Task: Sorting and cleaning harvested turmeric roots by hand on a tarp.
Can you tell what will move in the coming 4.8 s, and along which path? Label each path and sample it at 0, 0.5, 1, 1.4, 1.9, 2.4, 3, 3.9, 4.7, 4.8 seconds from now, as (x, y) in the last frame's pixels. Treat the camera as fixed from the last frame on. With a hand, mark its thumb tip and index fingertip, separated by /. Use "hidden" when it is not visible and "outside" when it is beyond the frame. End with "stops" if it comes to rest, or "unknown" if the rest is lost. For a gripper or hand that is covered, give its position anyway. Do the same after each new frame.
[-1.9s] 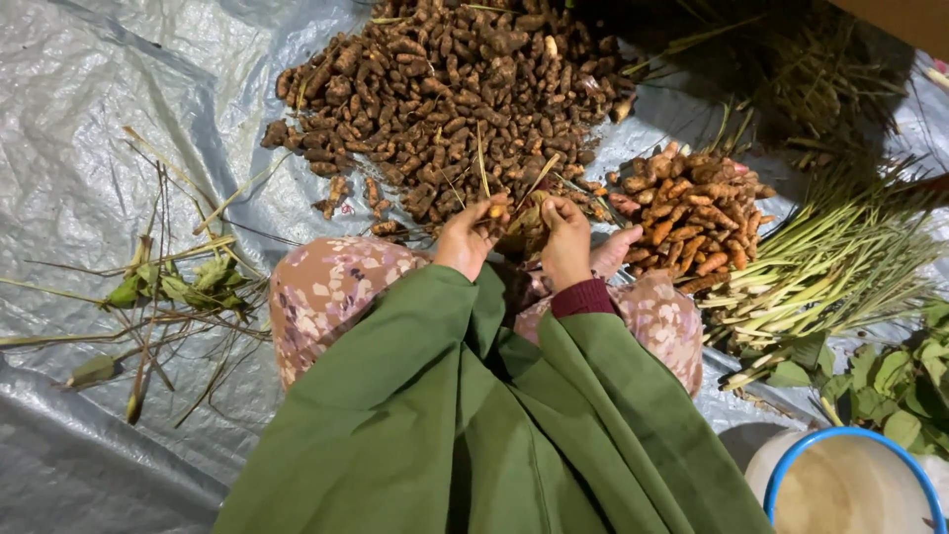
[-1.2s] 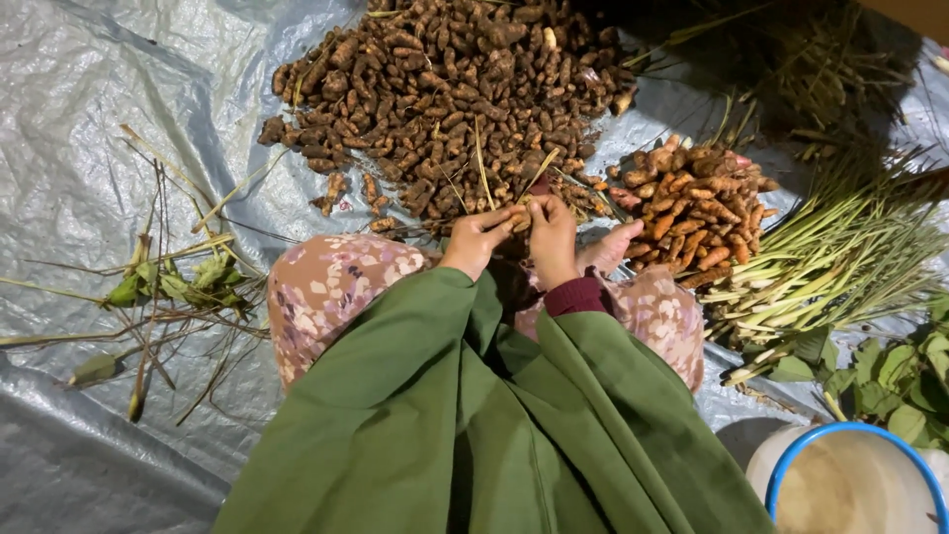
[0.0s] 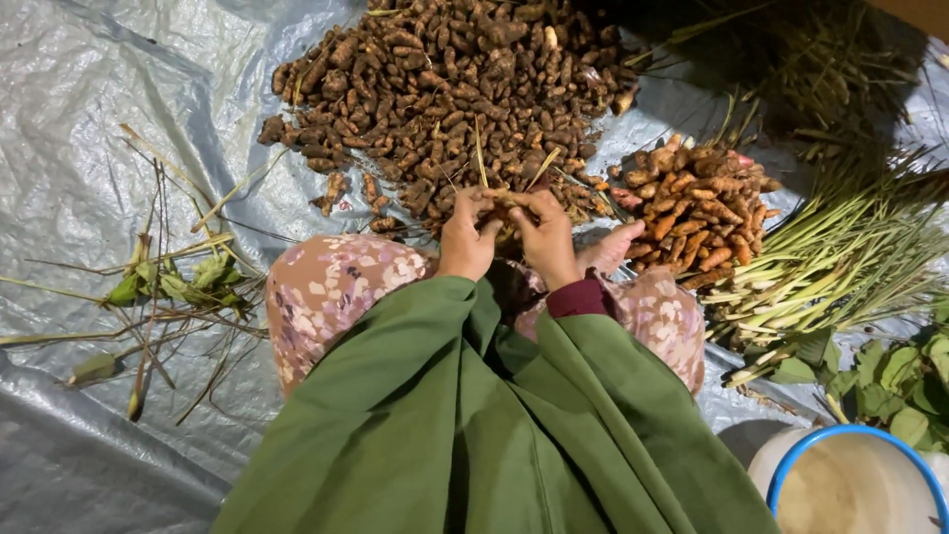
olive-brown wiping cloth: (507, 211) (506, 209) (522, 215) (522, 210) (503, 204) (525, 212) (523, 229) (549, 221) (541, 216) (537, 214)
short turmeric root: (495, 205) (485, 206) (503, 209) (516, 213) (492, 205) (503, 199) (518, 213) (633, 142) stops
finger-shaped turmeric root: (369, 187) (369, 187) (369, 187) (369, 187) (369, 187) (369, 187) (369, 187) (369, 187) (371, 170) (385, 159)
left hand: (498, 218)/(490, 193) (494, 213)/(481, 189) (494, 208)/(493, 199) (510, 222)/(508, 220) (498, 208)/(495, 206) (498, 205)/(493, 199) (514, 221)/(504, 208) (336, 179)/(333, 173) (382, 154)/(370, 147) (402, 155)/(389, 135)
right hand: (518, 207)/(514, 197) (519, 202)/(513, 197) (542, 192)/(533, 195) (534, 192)/(525, 191) (508, 206)/(508, 192) (547, 189)/(535, 187) (539, 195)/(528, 198) (596, 203)/(604, 182) (568, 192)/(573, 177) (562, 190)/(568, 174)

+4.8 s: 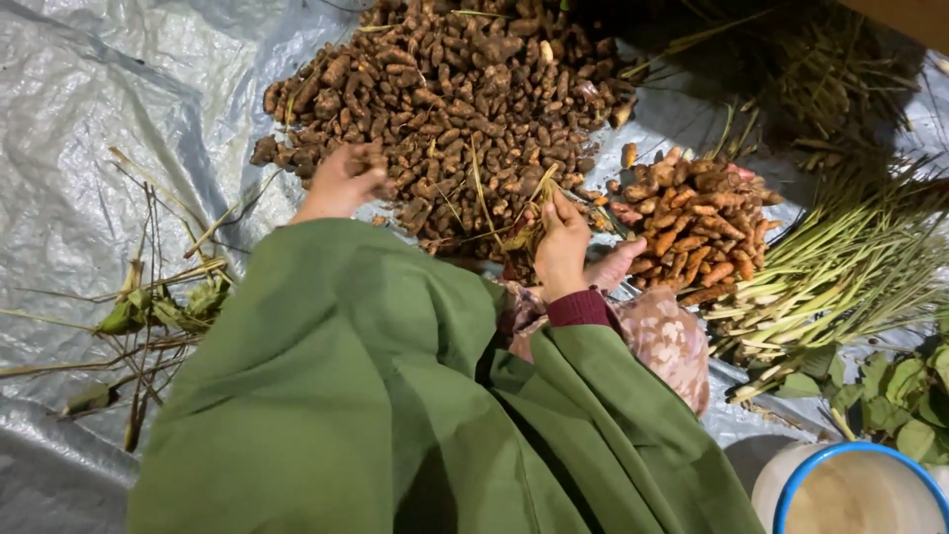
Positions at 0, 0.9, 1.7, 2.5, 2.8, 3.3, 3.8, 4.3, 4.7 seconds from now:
olive-brown wiping cloth: (529, 227) (505, 217) (500, 222) (518, 218) (528, 234) (507, 223) (522, 215) (523, 222) (498, 223)
finger-shaped turmeric root: (374, 178) (498, 227) (497, 233) (513, 234) (496, 219) (484, 215) (515, 227) (519, 231) (494, 228)
left hand: (391, 172)/(379, 151) (505, 238)/(501, 224) (499, 240)/(502, 238) (519, 252)/(511, 235) (503, 233)/(493, 216) (483, 222)/(482, 200) (516, 244)/(511, 221) (519, 248)/(514, 227) (494, 225)/(500, 225)
right hand: (554, 203)/(560, 186) (511, 216)/(513, 208) (511, 218)/(500, 216) (532, 208)/(525, 207) (556, 203)/(552, 204) (516, 217)/(509, 204) (529, 208)/(523, 202) (533, 207)/(522, 202) (502, 224)/(500, 205)

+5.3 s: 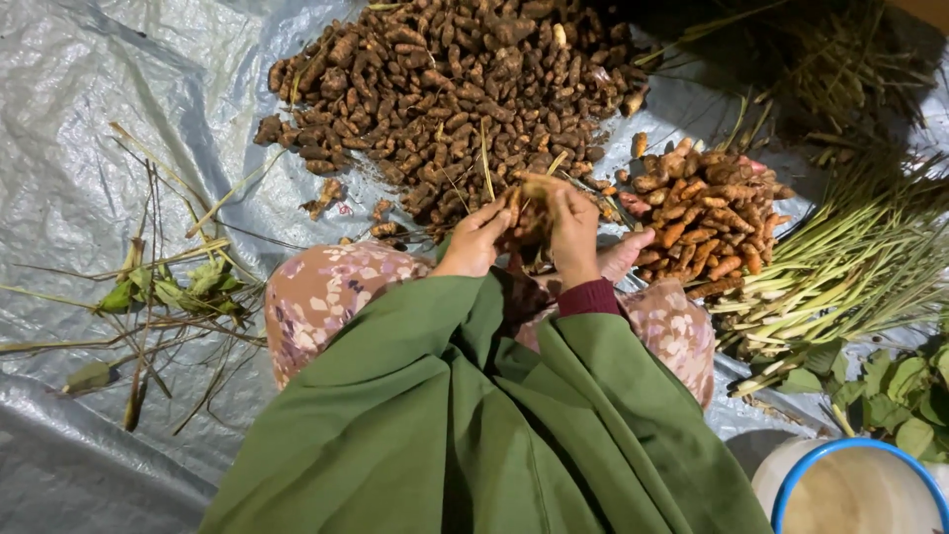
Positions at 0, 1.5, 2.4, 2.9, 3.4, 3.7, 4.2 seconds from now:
olive-brown wiping cloth: (531, 217) (531, 226) (533, 193) (511, 205) (528, 213) (523, 188) (540, 213)
finger-shaped turmeric root: (513, 203) (522, 215) (520, 202) (481, 167) (494, 180) (501, 211) (522, 200)
left hand: (511, 213)/(509, 197) (517, 220)/(522, 215) (519, 218)/(519, 199) (480, 175)/(481, 169) (493, 197)/(488, 179) (502, 214)/(505, 204) (523, 227)/(511, 200)
right hand: (554, 187)/(536, 186) (545, 190)/(542, 189) (523, 206)/(551, 168) (552, 208)/(552, 208) (550, 197)/(549, 169) (512, 211)/(510, 183) (556, 193)/(552, 185)

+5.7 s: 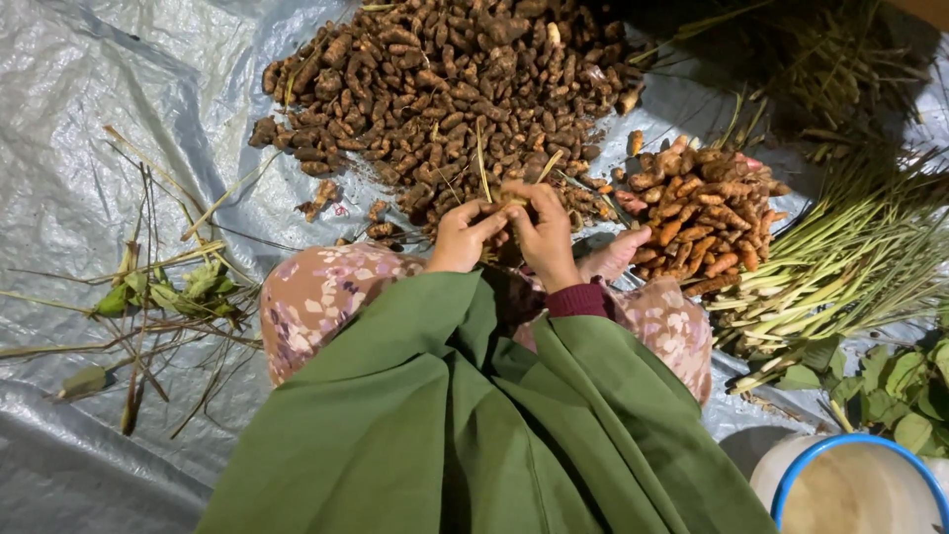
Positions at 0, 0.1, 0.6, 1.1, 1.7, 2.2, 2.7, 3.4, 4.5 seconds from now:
olive-brown wiping cloth: (512, 208) (510, 219) (506, 230) (521, 234) (531, 220) (513, 238) (541, 214) (534, 213) (531, 221)
finger-shaped turmeric root: (501, 209) (504, 209) (497, 212) (517, 207) (508, 198) (504, 204) (515, 213) (520, 218) (498, 196)
left hand: (504, 215)/(504, 215) (506, 220)/(506, 220) (495, 209)/(496, 216) (503, 214)/(503, 211) (506, 213)/(501, 203) (516, 222)/(508, 213) (512, 221)/(515, 203) (517, 223)/(517, 191) (495, 199)/(492, 196)
right hand: (506, 207)/(511, 182) (513, 204)/(511, 201) (505, 209)/(507, 196) (557, 187)/(542, 195) (582, 178)/(563, 172) (531, 198)/(520, 197) (569, 187)/(556, 175) (517, 208)/(518, 198) (567, 187)/(552, 185)

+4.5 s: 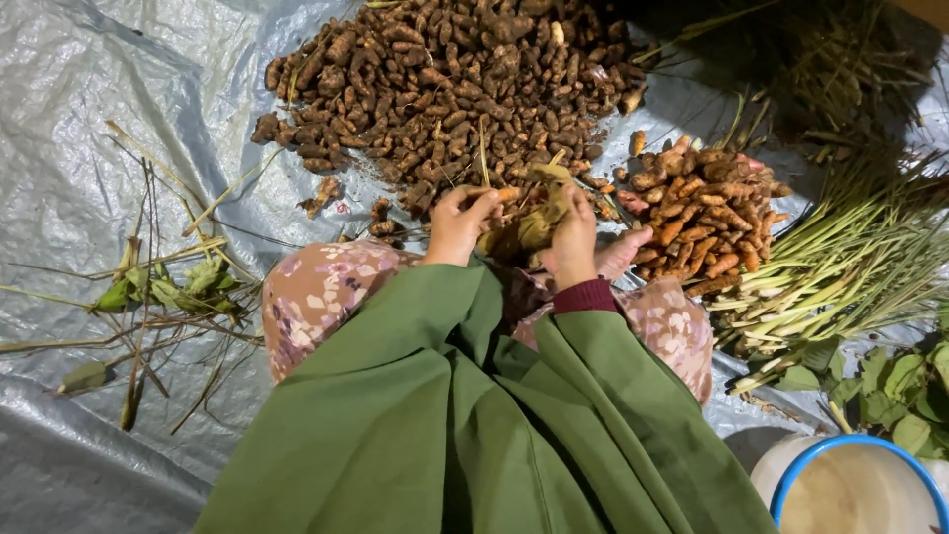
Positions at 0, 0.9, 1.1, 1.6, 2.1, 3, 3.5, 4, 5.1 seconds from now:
olive-brown wiping cloth: (534, 220) (513, 198) (530, 214) (525, 233) (512, 200) (527, 229) (527, 195) (538, 221) (522, 230)
finger-shaped turmeric root: (501, 194) (504, 206) (525, 209) (519, 209) (502, 207) (518, 214) (515, 199) (521, 203) (512, 203)
left hand: (498, 198)/(494, 195) (512, 201)/(503, 207) (519, 208)/(505, 213) (523, 216)/(507, 212) (512, 202)/(507, 201) (519, 215)/(518, 221) (521, 217)/(508, 207) (510, 205)/(511, 203) (505, 195)/(512, 205)
right hand: (569, 186)/(555, 184) (520, 195)/(520, 197) (559, 188)/(551, 192) (547, 191)/(537, 201) (516, 198)/(521, 210) (547, 187)/(538, 206) (535, 194)/(531, 192) (583, 174)/(548, 179) (542, 189)/(537, 209)

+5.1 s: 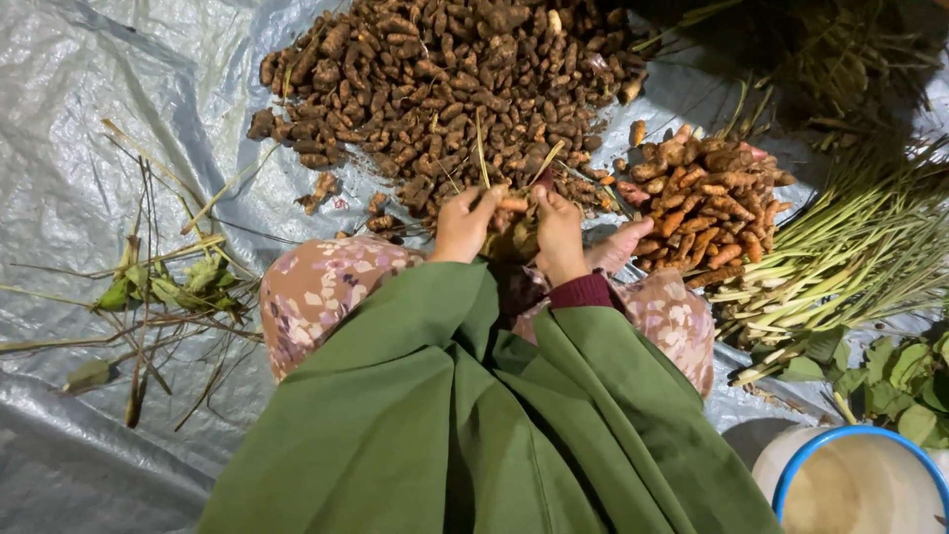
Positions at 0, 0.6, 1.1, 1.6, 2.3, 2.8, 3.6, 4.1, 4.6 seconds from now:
olive-brown wiping cloth: (520, 230) (507, 196) (504, 197) (509, 198) (526, 218) (530, 219) (528, 222) (545, 207) (509, 214)
finger-shaped turmeric root: (510, 203) (494, 203) (492, 201) (497, 207) (505, 204) (504, 190) (502, 191) (514, 223) (481, 183)
left hand: (502, 195)/(509, 205) (489, 190)/(495, 190) (486, 190)/(497, 215) (488, 194)/(505, 211) (489, 188)/(518, 206) (500, 192)/(511, 177) (495, 185)/(503, 186) (520, 212)/(522, 213) (476, 169)/(474, 170)
right hand: (540, 188)/(535, 209) (494, 210)/(499, 205) (523, 199)/(512, 200) (508, 199)/(509, 200) (552, 188)/(545, 194) (565, 179)/(544, 177) (569, 187)/(548, 185) (568, 197)/(563, 177) (531, 204)/(520, 197)

